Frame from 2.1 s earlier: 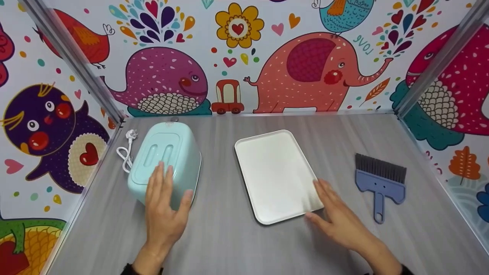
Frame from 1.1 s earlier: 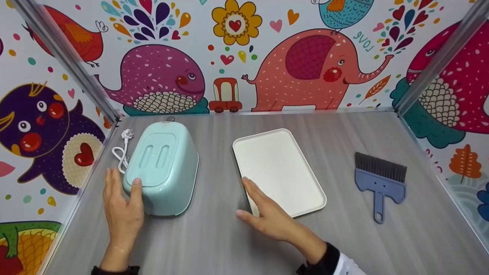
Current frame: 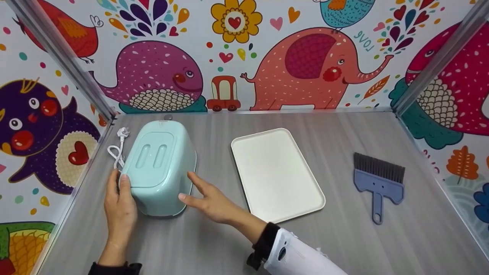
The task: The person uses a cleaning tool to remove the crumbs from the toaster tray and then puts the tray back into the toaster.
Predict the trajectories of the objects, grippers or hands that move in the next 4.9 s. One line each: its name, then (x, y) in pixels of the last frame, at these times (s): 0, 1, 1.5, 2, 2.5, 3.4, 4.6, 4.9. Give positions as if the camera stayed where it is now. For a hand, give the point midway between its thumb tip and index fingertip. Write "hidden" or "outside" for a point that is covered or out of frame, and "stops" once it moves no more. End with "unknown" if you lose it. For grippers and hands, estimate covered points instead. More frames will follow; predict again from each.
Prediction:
mint green toaster: (160, 167) (159, 168) (159, 173) (162, 178) (165, 181) (171, 188) (175, 191) (176, 191)
left hand: (117, 175) (122, 177) (124, 183) (129, 188) (134, 195) (140, 203) (150, 208) (150, 208)
right hand: (184, 186) (178, 198) (183, 201) (188, 205) (192, 206) (199, 208) (204, 205) (205, 204)

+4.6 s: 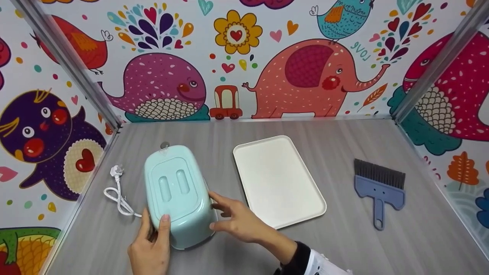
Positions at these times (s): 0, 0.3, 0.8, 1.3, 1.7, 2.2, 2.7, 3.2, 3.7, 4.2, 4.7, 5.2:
right hand: (206, 210) (208, 209) (215, 225) (214, 235) (213, 237) (207, 241) stops

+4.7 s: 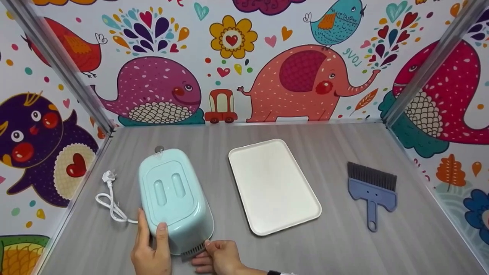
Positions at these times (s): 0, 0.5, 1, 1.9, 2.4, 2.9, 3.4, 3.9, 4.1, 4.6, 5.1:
metal crumb tray with gray handle: (194, 251) (194, 250) (193, 251) (194, 257) (196, 257) (197, 258) (198, 259) stops
right hand: (201, 251) (202, 249) (202, 250) (203, 258) (207, 263) (208, 265) (213, 270) outside outside outside outside

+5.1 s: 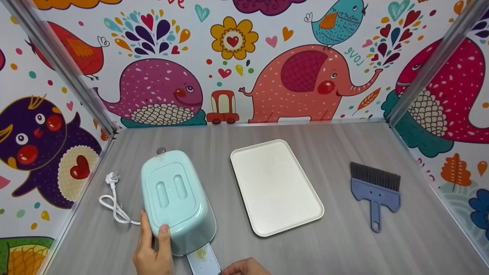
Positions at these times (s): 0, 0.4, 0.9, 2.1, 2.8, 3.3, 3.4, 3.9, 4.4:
metal crumb tray with gray handle: (204, 263) (204, 263) (206, 264) (216, 266) (221, 271) (230, 270) (233, 269) (246, 253) (253, 228)
left hand: (151, 218) (151, 218) (152, 218) (151, 218) (152, 219) (152, 218) (152, 218) (149, 218) (170, 215)
right hand: outside outside outside outside outside outside outside (274, 271) (276, 253)

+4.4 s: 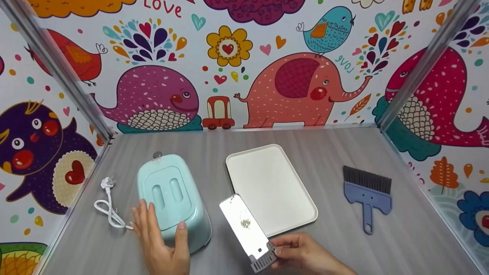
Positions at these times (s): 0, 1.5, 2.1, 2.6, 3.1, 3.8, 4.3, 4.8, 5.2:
metal crumb tray with gray handle: (248, 231) (269, 187) (267, 188) (257, 184) stops
white rectangular plastic tray: (271, 190) (271, 190) (271, 190) (271, 190) (271, 191) (273, 192) (277, 198) (277, 202) (280, 205)
left hand: (166, 217) (265, 214) (263, 212) (249, 205) (246, 203) (243, 202) stops
right hand: (270, 254) (277, 216) (271, 221) (297, 203) (313, 204) (317, 218) (323, 229) (323, 233) (326, 241)

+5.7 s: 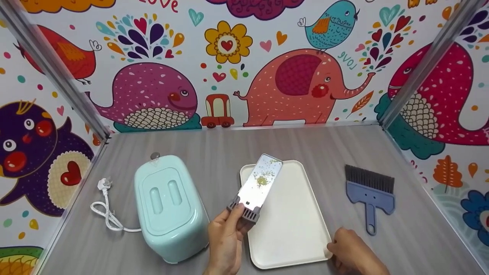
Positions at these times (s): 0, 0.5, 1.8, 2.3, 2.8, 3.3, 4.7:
blue hand brush: (370, 195) (370, 195) (370, 195) (370, 196) (369, 196) (376, 186) (388, 180)
right hand: (334, 257) (333, 264) (364, 220) (367, 228) (373, 231) (391, 202) (415, 179)

